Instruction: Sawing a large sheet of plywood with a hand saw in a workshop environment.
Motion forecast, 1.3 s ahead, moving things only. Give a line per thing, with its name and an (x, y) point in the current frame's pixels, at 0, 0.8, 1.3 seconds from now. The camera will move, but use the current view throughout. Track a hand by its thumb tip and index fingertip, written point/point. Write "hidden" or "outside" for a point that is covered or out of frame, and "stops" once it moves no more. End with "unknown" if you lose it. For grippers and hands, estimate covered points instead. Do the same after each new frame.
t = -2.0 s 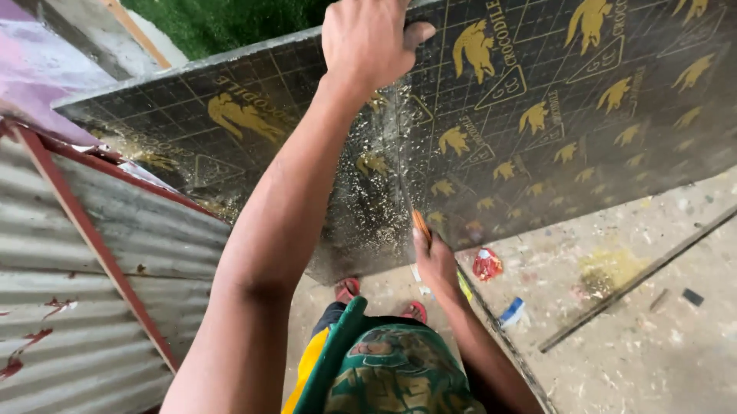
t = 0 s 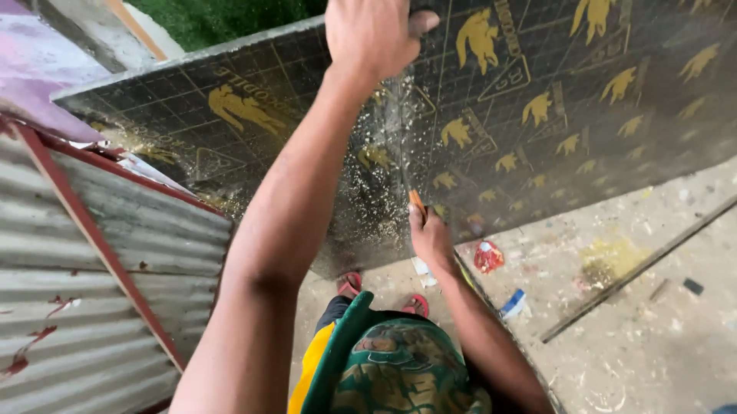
hand saw with orange handle: (412, 193) (436, 255) (435, 258)
right hand: (416, 210)/(412, 224) (444, 270)/(446, 280) (444, 276)/(445, 281)

